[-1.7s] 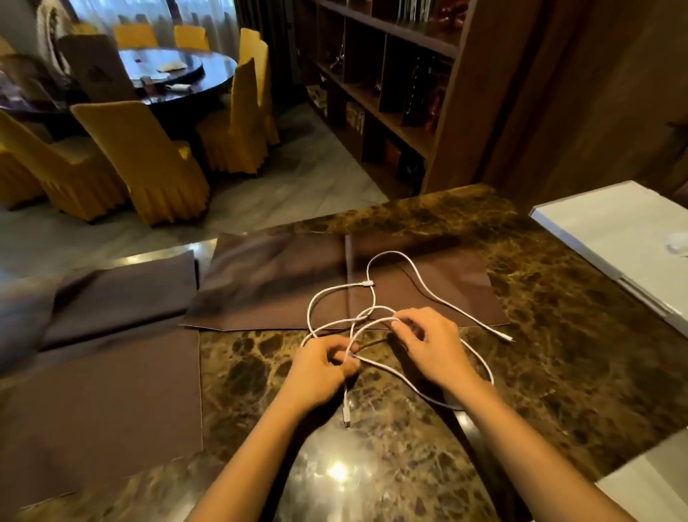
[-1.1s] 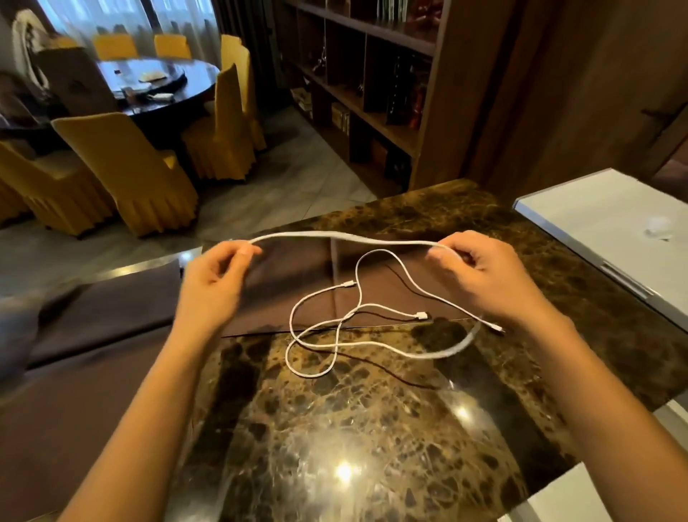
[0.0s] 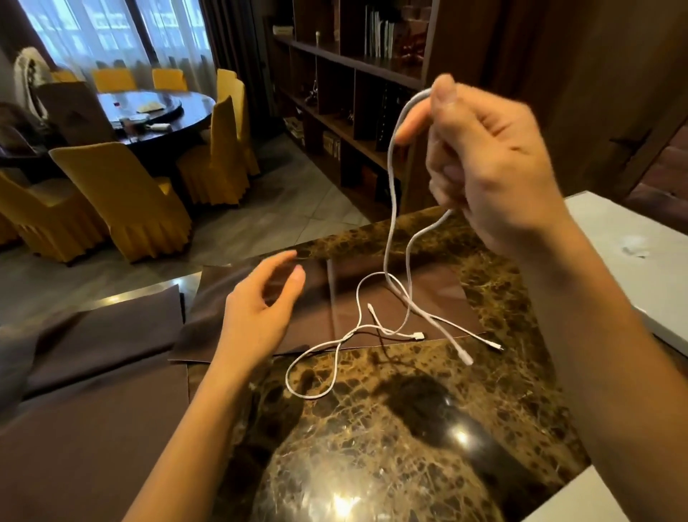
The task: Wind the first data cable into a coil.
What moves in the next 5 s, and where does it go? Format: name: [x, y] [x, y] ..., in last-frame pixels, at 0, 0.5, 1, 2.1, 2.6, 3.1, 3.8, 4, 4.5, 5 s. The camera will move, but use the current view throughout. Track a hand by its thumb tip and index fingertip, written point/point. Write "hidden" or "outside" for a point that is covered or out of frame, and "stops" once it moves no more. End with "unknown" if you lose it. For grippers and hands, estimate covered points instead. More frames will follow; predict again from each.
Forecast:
white data cable: [400, 124] [352, 225] [375, 287] [321, 300] [301, 322] [352, 335] [390, 386] [392, 387] [385, 364] [384, 345]
left hand: [298, 272]/[297, 250] [304, 217]/[315, 225] [359, 288]/[366, 269] [295, 301]/[303, 287] [351, 331]/[362, 326] [410, 390]/[415, 408] [404, 322]/[372, 360] [411, 314]/[368, 351] [402, 312]/[364, 352] [389, 321]/[382, 375]
right hand: [442, 89]/[398, 138] [396, 223]/[392, 260] [388, 276]/[386, 303] [372, 315]/[360, 329] [378, 324]/[364, 338] [411, 302]/[394, 303] [379, 366]/[367, 375] [379, 367]/[377, 391] [378, 364]/[369, 396] [390, 339]/[383, 368]

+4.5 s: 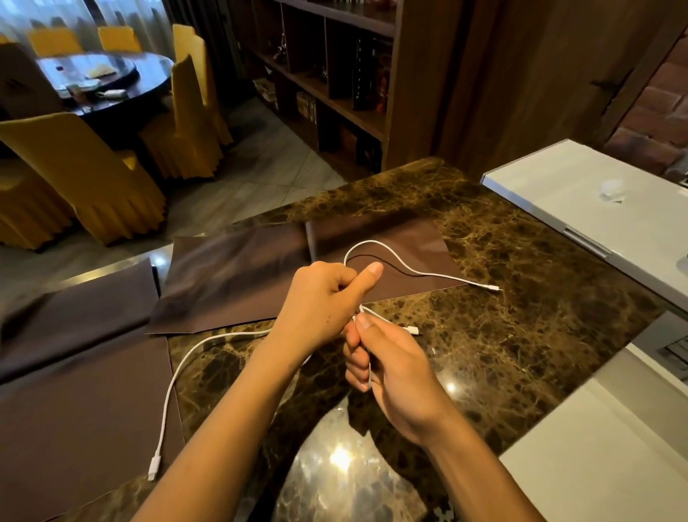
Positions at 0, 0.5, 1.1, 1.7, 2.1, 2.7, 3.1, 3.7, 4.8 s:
white data cable: [363, 314] [360, 294] [294, 367] [384, 313] [357, 335] [358, 288] [360, 269] [384, 305] [342, 299]
left hand: [379, 262]/[343, 306] [366, 271]/[361, 326] [378, 327]/[381, 345] [392, 319]/[373, 350] [391, 247]/[342, 297] [353, 242]/[331, 303] [351, 284]/[375, 318] [390, 324]/[383, 360] [370, 236]/[327, 288]
right hand: [356, 315]/[348, 347] [366, 287]/[358, 316] [383, 252]/[370, 275] [379, 265]/[368, 291] [358, 293]/[333, 328] [359, 293]/[352, 334] [375, 257]/[371, 290] [390, 241]/[384, 265] [332, 300]/[328, 340]

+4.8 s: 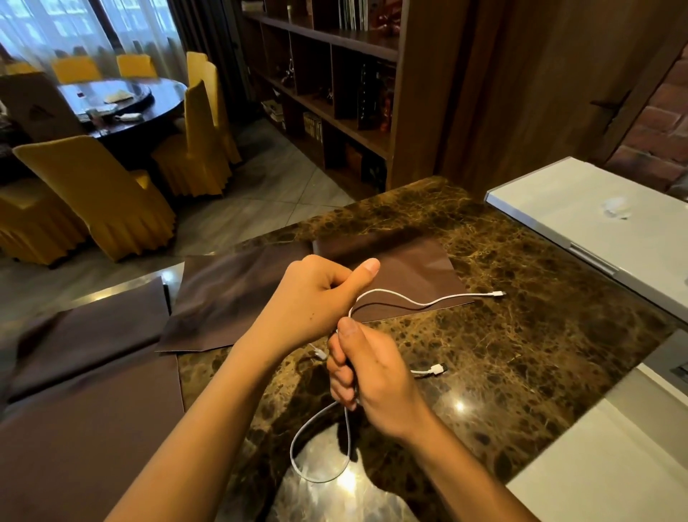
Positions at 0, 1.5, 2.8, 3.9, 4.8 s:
white data cable: [350, 321] [386, 308] [367, 310] [326, 336] [334, 354]
left hand: [377, 260]/[335, 309] [397, 330]/[381, 376] [349, 275]/[364, 328] [330, 306]/[319, 367] [321, 366]/[342, 352]
right hand: [340, 321]/[337, 361] [379, 247]/[366, 275] [377, 284]/[381, 345] [333, 314]/[336, 353] [356, 301]/[360, 336]

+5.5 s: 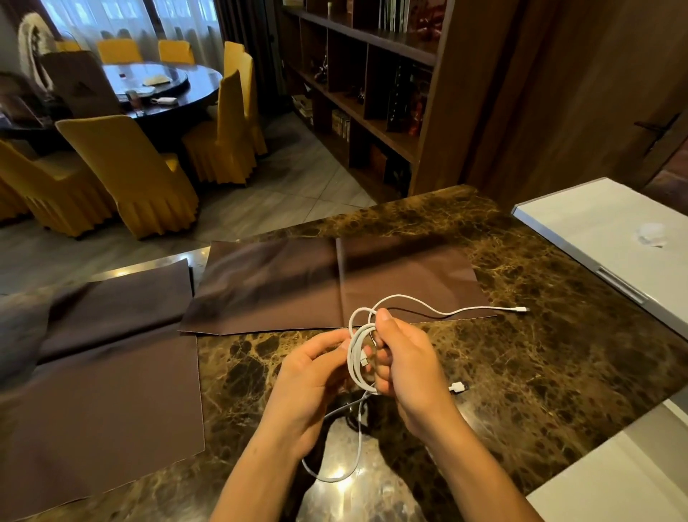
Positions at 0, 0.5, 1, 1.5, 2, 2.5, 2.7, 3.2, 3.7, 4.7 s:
white data cable: [360, 355] [366, 346] [369, 341] [364, 343] [360, 353] [355, 343] [361, 365] [351, 352] [362, 358] [361, 367]
left hand: [355, 343]/[367, 334] [388, 359]/[384, 333] [377, 338]/[372, 317] [366, 341]/[363, 345] [336, 369]/[331, 400] [343, 349]/[353, 330] [351, 352]/[365, 371] [328, 325]/[339, 357] [343, 324]/[355, 352] [346, 336]/[368, 338]
right hand: [378, 310]/[373, 346] [386, 306]/[369, 341] [384, 307]/[368, 336] [382, 304]/[383, 340] [382, 302]/[387, 343] [366, 320]/[362, 357] [372, 320]/[372, 360] [377, 344]/[347, 341] [380, 356]/[350, 336] [382, 353]/[389, 314]

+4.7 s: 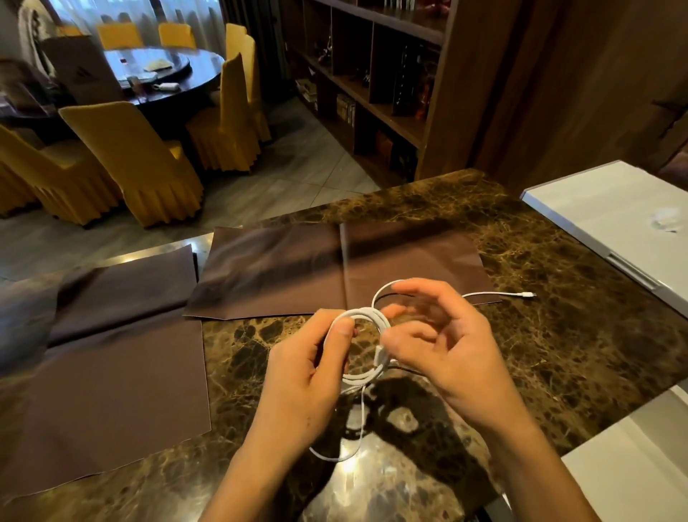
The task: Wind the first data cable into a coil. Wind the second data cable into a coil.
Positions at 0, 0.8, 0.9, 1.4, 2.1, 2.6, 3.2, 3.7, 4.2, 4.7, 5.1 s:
white data cable: [362, 349] [359, 356] [357, 354] [364, 354] [371, 364] [355, 372] [252, 359] [217, 345] [222, 341] [257, 352] [257, 352]
white data cable: [362, 400] [362, 400] [362, 400] [362, 400] [362, 400] [362, 400] [362, 400] [362, 400] [362, 400] [362, 400] [398, 369]
left hand: [348, 318]/[369, 320] [348, 333]/[362, 325] [348, 329]/[364, 325] [346, 326]/[369, 326] [352, 330]/[364, 359] [339, 342]/[348, 367] [275, 348]/[279, 340] [248, 345]/[243, 329] [250, 338]/[246, 322] [361, 355]/[354, 350] [376, 374]/[383, 377]
right hand: [383, 335]/[391, 296] [369, 360]/[357, 338] [363, 353]/[357, 331] [362, 343]/[372, 308] [411, 345]/[393, 340] [395, 355]/[379, 350] [285, 337]/[294, 336] [269, 335]/[272, 324] [285, 333]/[286, 317] [372, 334]/[369, 322] [401, 356]/[401, 359]

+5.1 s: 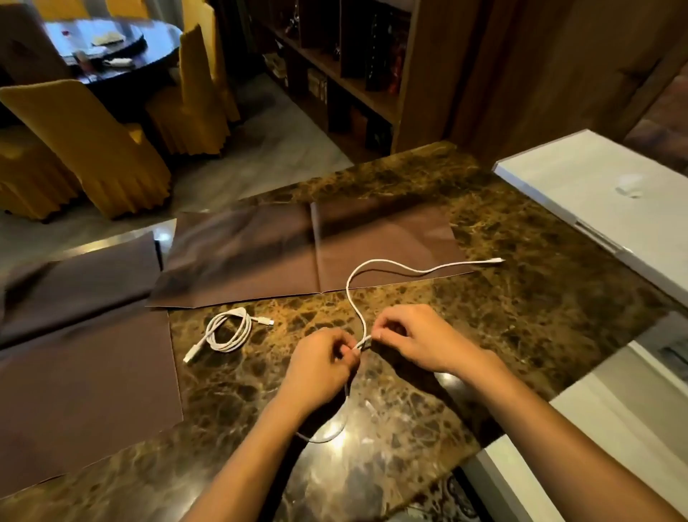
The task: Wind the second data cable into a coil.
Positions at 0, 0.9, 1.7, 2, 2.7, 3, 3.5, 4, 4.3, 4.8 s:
white data cable: [361, 343] [409, 282] [545, 139] [592, 112] [561, 83] [543, 103] [484, 265] [420, 305] [352, 336] [375, 319]
left hand: [350, 351]/[356, 354] [325, 213]/[330, 244] [404, 178]/[389, 217] [366, 159]/[352, 195] [384, 194]/[397, 201] [395, 187]/[408, 196] [400, 191]/[398, 188] [387, 191]/[399, 199] [417, 210]/[426, 220] [382, 204]/[392, 218]
right hand: [373, 332]/[374, 335] [499, 240]/[488, 250] [574, 142]/[572, 171] outside [577, 121]/[560, 155] [533, 153]/[520, 149] [413, 203]/[411, 207] [398, 224]/[391, 211] [419, 191]/[403, 193] [424, 238]/[415, 266]

